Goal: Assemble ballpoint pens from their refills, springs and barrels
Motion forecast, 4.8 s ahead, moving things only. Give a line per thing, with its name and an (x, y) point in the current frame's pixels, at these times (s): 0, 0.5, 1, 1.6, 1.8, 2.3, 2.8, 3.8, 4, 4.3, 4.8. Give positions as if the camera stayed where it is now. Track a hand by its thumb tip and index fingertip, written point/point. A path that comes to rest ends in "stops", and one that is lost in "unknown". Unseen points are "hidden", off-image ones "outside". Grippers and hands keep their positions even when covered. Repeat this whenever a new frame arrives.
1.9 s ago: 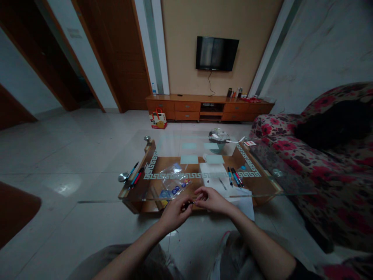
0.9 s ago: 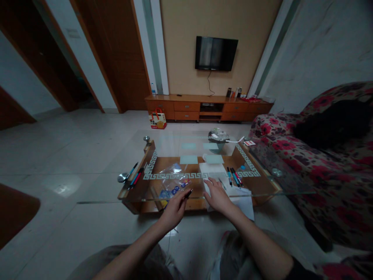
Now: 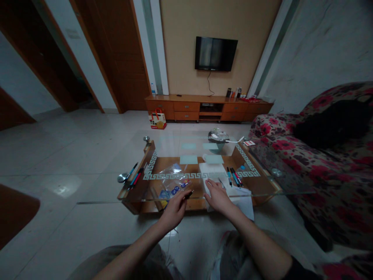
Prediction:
left hand: (186, 200)/(193, 192) (186, 201)/(193, 192) (187, 201)/(193, 194) (189, 200)/(193, 194) (189, 200)/(193, 196) (190, 202)/(194, 197) (190, 202)/(195, 198) (190, 201)/(194, 197) (190, 202)/(195, 196) (191, 203)/(195, 198) (192, 206)/(194, 201)
right hand: (206, 194)/(205, 182) (207, 189)/(204, 183) (205, 188)/(203, 186) (200, 190)/(197, 188) (198, 192)/(196, 191) (197, 196)/(194, 196) (196, 195)/(196, 199) (199, 194)/(197, 194) (198, 194)/(199, 196) (198, 192)/(200, 200) (197, 195)/(199, 203)

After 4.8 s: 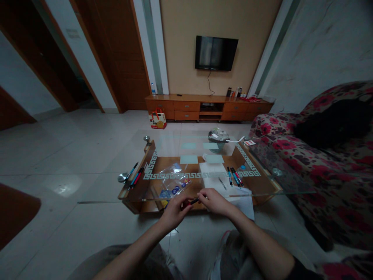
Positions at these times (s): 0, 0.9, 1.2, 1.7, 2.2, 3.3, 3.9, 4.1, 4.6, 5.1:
red pen with black grip: (191, 202) (194, 195) (195, 194) (198, 195) (197, 198) (244, 173) (241, 176) stops
red pen with black grip: (137, 178) (137, 178) (137, 178) (137, 178) (137, 178) (137, 178) (136, 179) (137, 179) (145, 180) (180, 171)
left hand: (192, 206)/(194, 200) (192, 203)/(194, 199) (193, 205)/(196, 198) (197, 217)/(198, 202) (198, 217)/(198, 203) (142, 177)/(139, 172) (139, 179)/(138, 177) (141, 180)/(138, 180) (148, 178)/(147, 179) (178, 175)/(178, 172)
right hand: (198, 194)/(200, 203) (205, 181)/(206, 190) (199, 185)/(200, 191) (200, 185)/(198, 190) (198, 185)/(197, 189) (243, 173)/(243, 171) (241, 175)/(239, 175) (242, 173)/(240, 173) (237, 164)/(234, 162) (213, 169)/(210, 168)

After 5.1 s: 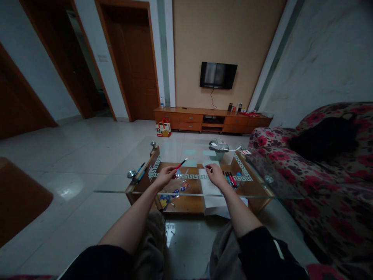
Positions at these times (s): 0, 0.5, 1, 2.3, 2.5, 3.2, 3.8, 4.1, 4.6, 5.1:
red pen with black grip: (180, 166) (176, 162) (187, 165) (183, 173) stops
left hand: (178, 171)/(178, 170) (180, 167)/(179, 166) (190, 170)/(189, 171) (183, 176)/(188, 173) (186, 176)/(189, 174) (186, 176)/(189, 176) stops
right hand: (207, 169)/(206, 168) (189, 175)/(188, 173) (197, 176)/(195, 175) (194, 173)/(194, 179) (194, 172)/(194, 179) (192, 175)/(192, 178) (194, 172)/(194, 177) (193, 173)/(194, 179) (192, 175)/(193, 176) (193, 174)/(193, 174)

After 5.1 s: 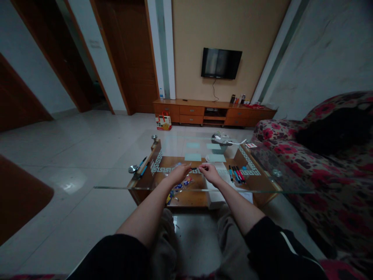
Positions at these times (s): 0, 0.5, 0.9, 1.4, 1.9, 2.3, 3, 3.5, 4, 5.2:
right hand: (199, 168)/(199, 168) (201, 167)/(200, 168) (207, 169)/(206, 168) (207, 173)/(204, 172) (206, 173)/(203, 172) (206, 175)/(203, 172) (199, 169)/(197, 166) (197, 171)/(195, 171) stops

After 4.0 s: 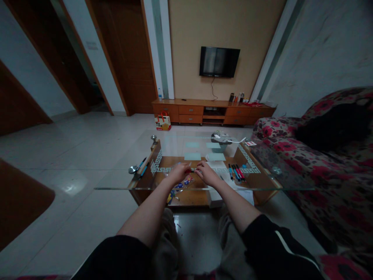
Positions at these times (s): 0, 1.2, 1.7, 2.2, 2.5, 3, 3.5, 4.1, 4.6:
right hand: (196, 171)/(195, 171) (196, 172)/(195, 172) (197, 173)/(196, 172) (200, 173)/(199, 170) (202, 165)/(202, 165) (210, 169)/(207, 166) (208, 173)/(205, 168) (208, 174)/(205, 169) (201, 168)/(199, 165)

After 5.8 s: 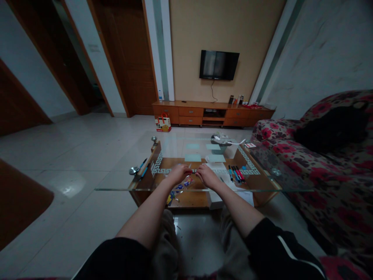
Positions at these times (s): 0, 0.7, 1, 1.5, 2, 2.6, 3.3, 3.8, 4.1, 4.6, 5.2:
red pen with black grip: (191, 172) (191, 174) (191, 173) (193, 173) (193, 172) (192, 173) (195, 171) (196, 169) (196, 169) (205, 165) (209, 167)
right hand: (196, 173)/(197, 176) (196, 176)/(197, 175) (196, 173)/(196, 173) (196, 175)/(196, 170) (197, 175)/(196, 170) (197, 174)/(197, 171) (199, 172)/(197, 170) (203, 171)/(198, 171) (199, 171)/(198, 169) (202, 164)/(202, 164) (206, 161)/(207, 162)

